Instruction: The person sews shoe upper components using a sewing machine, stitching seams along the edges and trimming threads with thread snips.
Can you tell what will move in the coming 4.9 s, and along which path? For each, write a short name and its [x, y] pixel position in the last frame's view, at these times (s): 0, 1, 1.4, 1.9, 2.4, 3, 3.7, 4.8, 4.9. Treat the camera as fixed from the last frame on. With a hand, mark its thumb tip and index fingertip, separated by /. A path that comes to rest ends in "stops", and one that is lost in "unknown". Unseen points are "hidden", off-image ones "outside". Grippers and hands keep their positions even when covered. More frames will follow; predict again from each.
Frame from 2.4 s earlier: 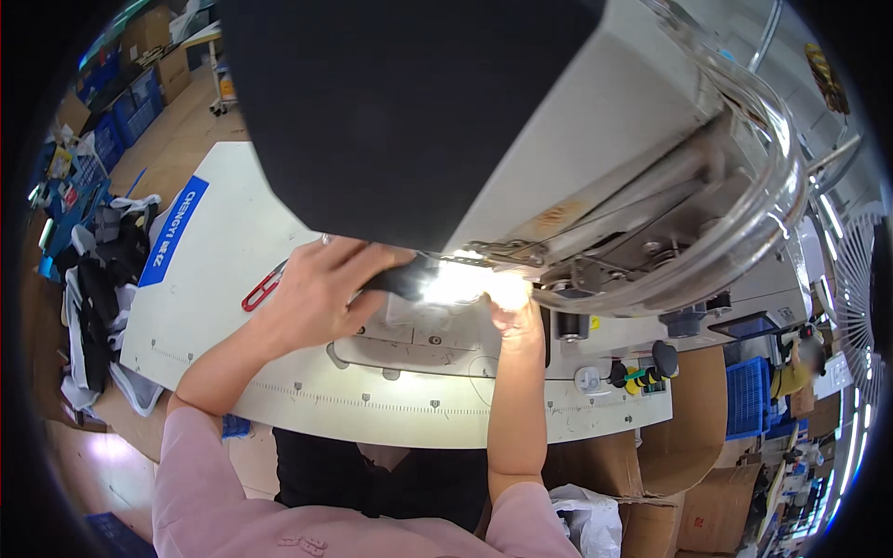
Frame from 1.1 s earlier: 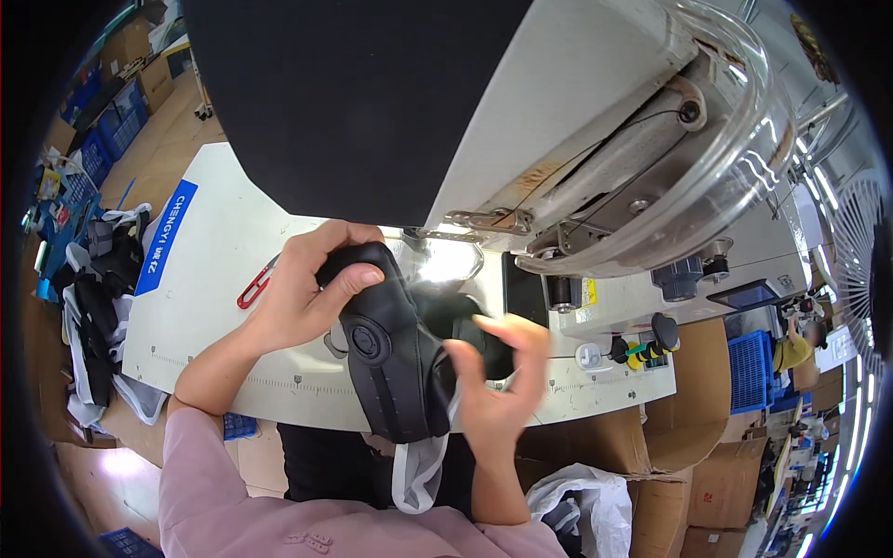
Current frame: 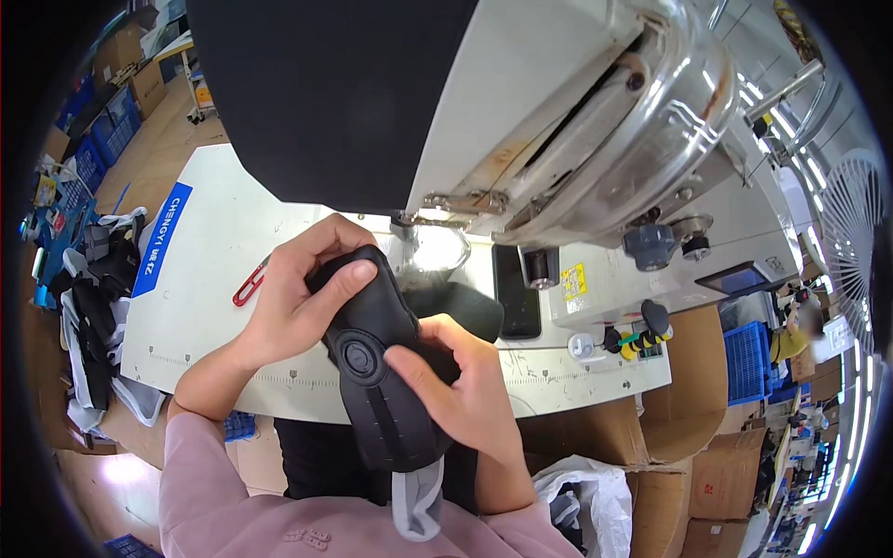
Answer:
black shoe upper with dial and grey lining: [388, 374] [373, 344] [367, 340] [377, 331] [418, 346] [381, 351] [388, 345] [397, 375] [403, 379]
red thread snips: [251, 283] [251, 283] [251, 283] [251, 283] [251, 283] [304, 381] [320, 358] [338, 369] [366, 362]
left hand: [372, 270]/[368, 261] [380, 208]/[384, 195] [375, 213]/[381, 206] [373, 202]/[379, 194] [316, 225]/[319, 220] [313, 383]/[302, 368] [331, 364]/[320, 346] [343, 374]/[333, 351] [360, 370]/[354, 351]
right hand: [396, 352]/[415, 335] [406, 286]/[409, 282] [404, 290]/[409, 284] [418, 281]/[426, 269] [408, 349]/[411, 328] [362, 395]/[359, 390] [364, 398]/[362, 391] [389, 388]/[400, 373] [397, 396]/[408, 381]

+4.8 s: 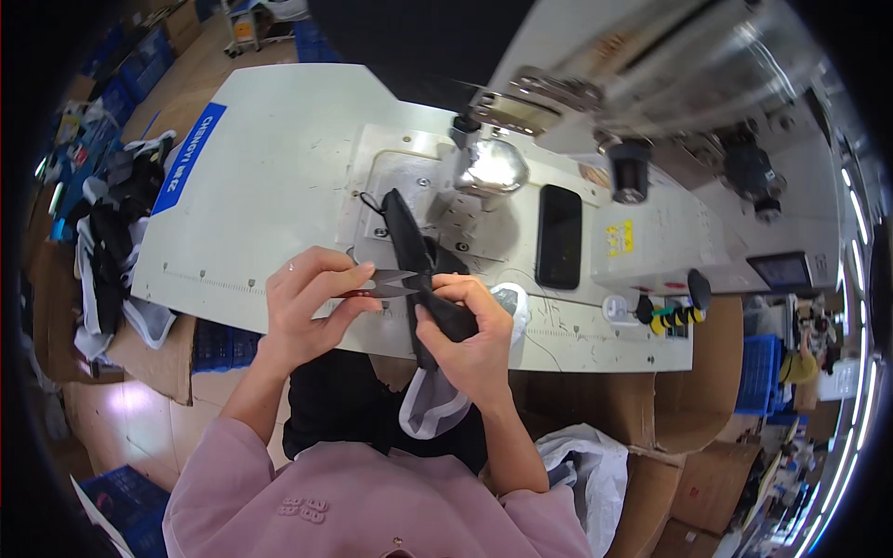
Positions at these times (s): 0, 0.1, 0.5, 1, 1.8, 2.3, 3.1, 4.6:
black shoe upper with dial and grey lining: [435, 304] [441, 308] [637, 470] hidden hidden hidden hidden hidden
black shoe upper with dial and grey lining: hidden hidden hidden hidden [97, 279] [240, 237] [377, 229] [452, 209]
red thread snips: [374, 287] [409, 284] [302, 229] [286, 208] stops
left hand: [378, 295]/[372, 268] [396, 293]/[394, 270] [303, 221]/[300, 204] [237, 227]/[221, 198] [106, 259]/[104, 271] [179, 283]/[160, 239] [374, 226]/[409, 155] [441, 206]/[459, 169]
right hand: [425, 316]/[439, 301] [432, 326]/[447, 311] [621, 474]/[632, 477] [496, 363]/[500, 346] [407, 313]/[398, 299] [335, 272]/[381, 198] [511, 262]/[489, 249] [515, 246]/[520, 205]

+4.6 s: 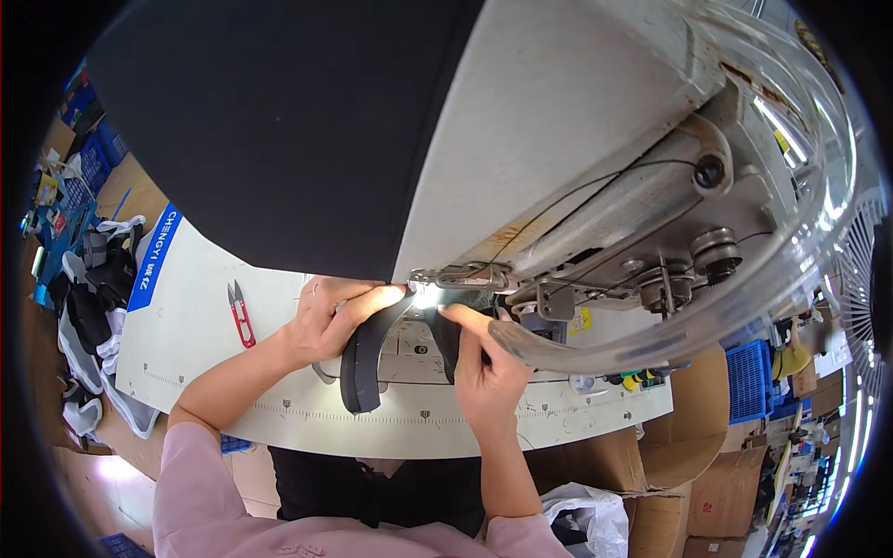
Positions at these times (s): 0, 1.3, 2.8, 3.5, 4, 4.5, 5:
black shoe upper with dial and grey lining: [398, 324] [411, 344] [405, 339] [412, 326] [417, 316] stops
left hand: [388, 320]/[398, 287] [377, 331]/[391, 303] [370, 356]/[395, 335] [373, 322]/[392, 311] [366, 310]/[387, 307] [363, 318]/[390, 315] [369, 322]/[398, 322]
right hand: [464, 349]/[464, 311] [420, 340]/[466, 303] [429, 323]/[474, 296] [429, 329]/[481, 295] [432, 341]/[466, 308] [443, 333]/[449, 325] [439, 335]/[437, 335]

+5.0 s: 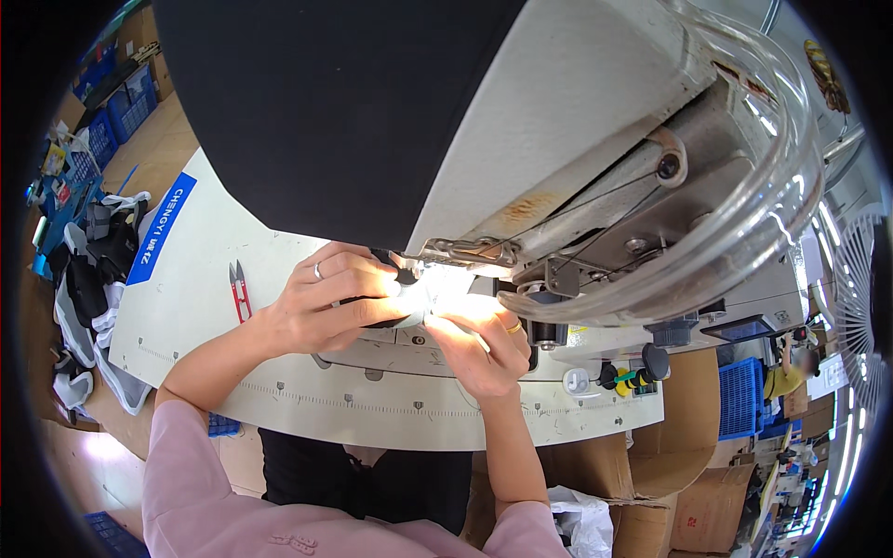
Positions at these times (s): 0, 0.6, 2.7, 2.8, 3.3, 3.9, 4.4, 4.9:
black shoe upper with dial and grey lining: [416, 301] [401, 286] [307, 374] [332, 367] [368, 357] stops
left hand: [367, 305]/[396, 306] [358, 280]/[387, 281] [186, 362]/[190, 326] [255, 334]/[261, 316] [359, 316]/[357, 298] [371, 316]/[361, 318] [372, 299]/[363, 306] [373, 294]/[367, 298]
right hand: [436, 323]/[434, 322] [430, 311]/[431, 302] [399, 327]/[390, 323] [434, 312]/[442, 304] [430, 316]/[443, 302] [434, 324]/[438, 302] [434, 317]/[436, 294] [433, 314]/[436, 292]

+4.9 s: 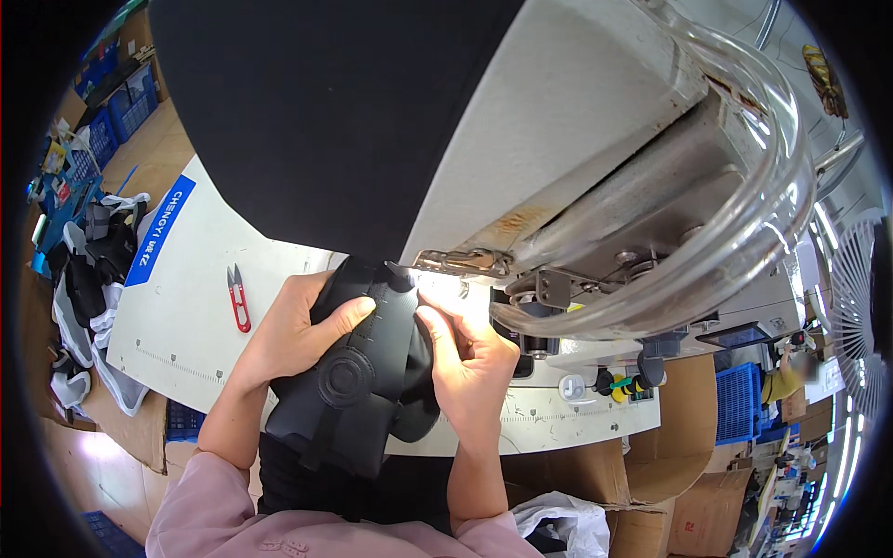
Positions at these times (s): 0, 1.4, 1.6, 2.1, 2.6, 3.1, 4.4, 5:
black shoe upper with dial and grey lining: [366, 363] [390, 346] [389, 337] [391, 330] [396, 343] [398, 339] [411, 333] [293, 275]
left hand: [368, 300]/[362, 304] [390, 468]/[400, 417] [385, 437]/[400, 401] [366, 402]/[402, 373] [330, 387]/[387, 358] [332, 374]/[392, 348] [360, 327]/[401, 305] [250, 206]/[260, 196]
right hand: [428, 321]/[431, 300] [452, 361]/[421, 337] [453, 352]/[421, 325] [436, 347]/[425, 330] [453, 357]/[416, 334] [460, 332]/[430, 321] [472, 297]/[473, 294] [470, 310]/[471, 297]

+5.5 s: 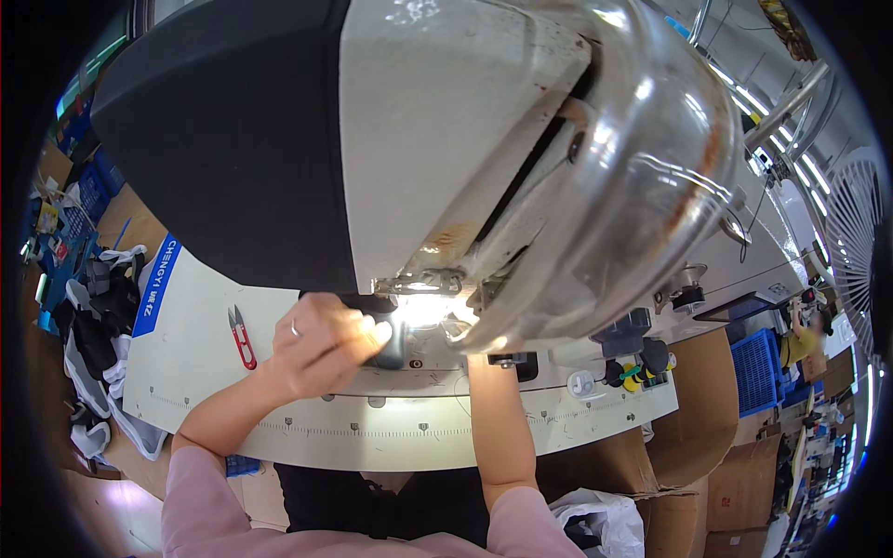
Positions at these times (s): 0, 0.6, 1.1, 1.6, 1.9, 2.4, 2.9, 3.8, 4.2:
black shoe upper with dial and grey lining: [374, 324] [376, 329] [378, 326] [384, 325] [356, 298] [269, 328] [358, 403] [392, 447] [386, 418]
left hand: [354, 338]/[378, 328] [346, 347]/[374, 345] [347, 344]/[370, 339] [347, 341]/[368, 332] [329, 305]/[339, 274] [207, 240]/[206, 241] [342, 333]/[330, 295] [354, 378]/[349, 356] [372, 304]/[372, 304]
right hand: [451, 297]/[452, 292] [449, 308]/[446, 305] [449, 312]/[450, 304] [461, 300]/[460, 290] [462, 288]/[457, 292] [285, 350]/[291, 332] [428, 387]/[456, 383] [444, 486]/[513, 466] [397, 383]/[407, 376]

